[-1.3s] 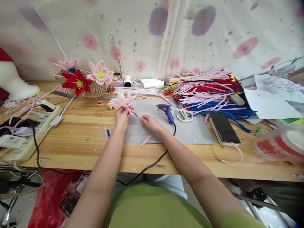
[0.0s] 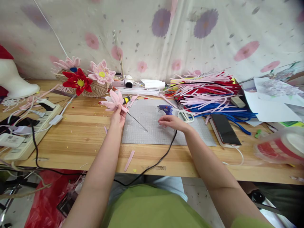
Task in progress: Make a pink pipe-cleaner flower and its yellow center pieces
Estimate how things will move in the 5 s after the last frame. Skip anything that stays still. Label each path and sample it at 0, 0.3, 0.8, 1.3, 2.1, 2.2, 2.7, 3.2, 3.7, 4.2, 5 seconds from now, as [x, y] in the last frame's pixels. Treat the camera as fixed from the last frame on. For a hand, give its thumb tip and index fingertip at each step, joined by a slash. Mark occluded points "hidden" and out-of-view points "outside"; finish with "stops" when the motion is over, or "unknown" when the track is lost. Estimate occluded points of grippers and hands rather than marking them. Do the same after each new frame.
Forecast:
pink pipe-cleaner flower on wire stem: [115, 102] [110, 102] [84, 103] [87, 105] [116, 111] [119, 111] [117, 112] [117, 111] [118, 110] [120, 110] [126, 111]
white-handled scissors: [184, 116] [184, 116] [184, 116] [184, 116] [184, 116] [184, 116] [183, 115] [206, 108] [167, 120] [142, 122] [138, 122]
short folded pink pipe-cleaner piece: [129, 160] [129, 160] [123, 136] hidden hidden hidden hidden hidden hidden hidden hidden
short blue pipe-cleaner piece: [109, 141] [109, 141] [109, 141] [109, 143] [131, 122] [131, 122] [131, 122] [131, 122] [131, 122] [131, 122] hidden
short pink pipe-cleaner piece: [105, 129] [105, 129] [105, 129] [106, 136] hidden hidden hidden hidden hidden hidden hidden
left hand: [120, 105]/[121, 104] [116, 103]/[116, 100] [90, 102]/[91, 98] [90, 106]/[93, 104] [123, 116]/[123, 115] [125, 117]/[124, 115] [123, 117]/[122, 116] [122, 117]/[122, 115] [121, 115]/[122, 114] [121, 115]/[124, 114] [127, 119]/[127, 118]
right hand: [160, 123]/[160, 124] [166, 135]/[167, 136] [133, 134]/[132, 134] [107, 145]/[111, 131] [170, 131]/[168, 132] [181, 123]/[180, 124] [181, 115]/[183, 116] [210, 102]/[198, 108] [159, 124]/[159, 118] [143, 125]/[146, 120] [139, 125]/[141, 119]

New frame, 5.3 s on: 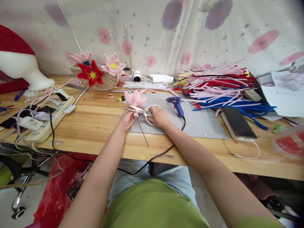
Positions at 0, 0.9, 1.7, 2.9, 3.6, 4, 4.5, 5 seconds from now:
pink pipe-cleaner flower on wire stem: [135, 101] [130, 101] [133, 101] [133, 103] [129, 103] [131, 102] [136, 102] [136, 103]
right hand: [146, 116]/[149, 112] [151, 117]/[153, 113] [150, 118]/[151, 113] [153, 114]/[155, 112] [152, 115]/[154, 113] stops

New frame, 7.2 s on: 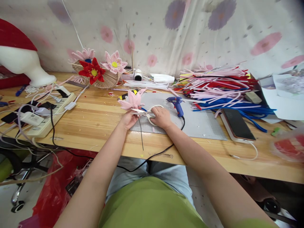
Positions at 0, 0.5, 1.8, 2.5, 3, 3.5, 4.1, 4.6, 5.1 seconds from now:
pink pipe-cleaner flower on wire stem: [133, 102] [131, 102] [131, 101] [131, 101] [130, 102] [132, 102] [127, 101] [127, 95] [134, 97]
white-handled scissors: [148, 114] [154, 111] [150, 112] [149, 112] [149, 114] [147, 113] [158, 108] [158, 110] [165, 111]
left hand: [139, 111]/[139, 107] [136, 108]/[137, 106] [133, 107]/[135, 107] [136, 109]/[137, 107] [136, 108]/[138, 107] [139, 112]/[140, 108] [128, 104]/[134, 105] [131, 102]/[134, 101] [139, 104]/[138, 103]
right hand: [151, 116]/[152, 113] [154, 114]/[154, 110] [154, 114]/[154, 111] [153, 116]/[153, 111] [152, 117]/[151, 111] [150, 116]/[150, 112] [158, 111]/[162, 108] [155, 107]/[155, 106] [138, 105]/[139, 109]

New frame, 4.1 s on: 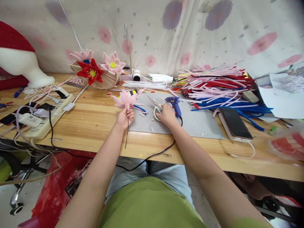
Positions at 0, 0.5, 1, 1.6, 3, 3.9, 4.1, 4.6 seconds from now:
pink pipe-cleaner flower on wire stem: [125, 101] [126, 95] [133, 98] [106, 72] [156, 84] [253, 81] [257, 85] [281, 91]
white-handled scissors: [157, 108] [157, 110] [164, 111] stops
short blue pipe-cleaner piece: [140, 108] [140, 108] [140, 108] [140, 108] [140, 108] [140, 108] [123, 101] [124, 103]
short pink pipe-cleaner piece: hidden hidden hidden [130, 104] [130, 104] [130, 104] [115, 102] [112, 103]
left hand: [127, 105]/[132, 105] [130, 102]/[132, 102] [138, 104]/[136, 103] [107, 81]/[103, 81] [160, 93]/[157, 94] [147, 121]/[149, 116] [127, 111]/[130, 109] [142, 118]/[144, 113]
right hand: [157, 111]/[160, 108] [153, 107]/[154, 106] [136, 105]/[138, 109] [146, 112]/[146, 111] [155, 102]/[151, 103] [221, 97]/[222, 98] [222, 99]/[224, 99] [234, 92]/[235, 95]

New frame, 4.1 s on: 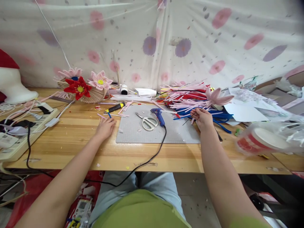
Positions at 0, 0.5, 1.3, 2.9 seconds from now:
pink pipe-cleaner flower on wire stem: [217, 98] [232, 102] [225, 97] [127, 118]
left hand: [115, 124]/[118, 122] [129, 129]/[132, 124] [114, 118]/[113, 120] [124, 120]/[124, 117]
right hand: [196, 109]/[196, 109] [203, 104]/[204, 106] [198, 101]/[200, 104] [135, 116]/[133, 110]

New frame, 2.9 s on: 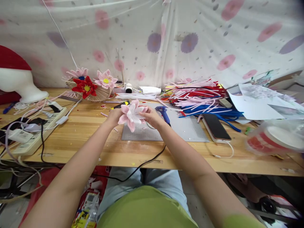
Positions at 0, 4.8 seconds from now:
pink pipe-cleaner flower on wire stem: [132, 115] [128, 124]
right hand: [140, 113]/[138, 107] [131, 114]/[132, 113]

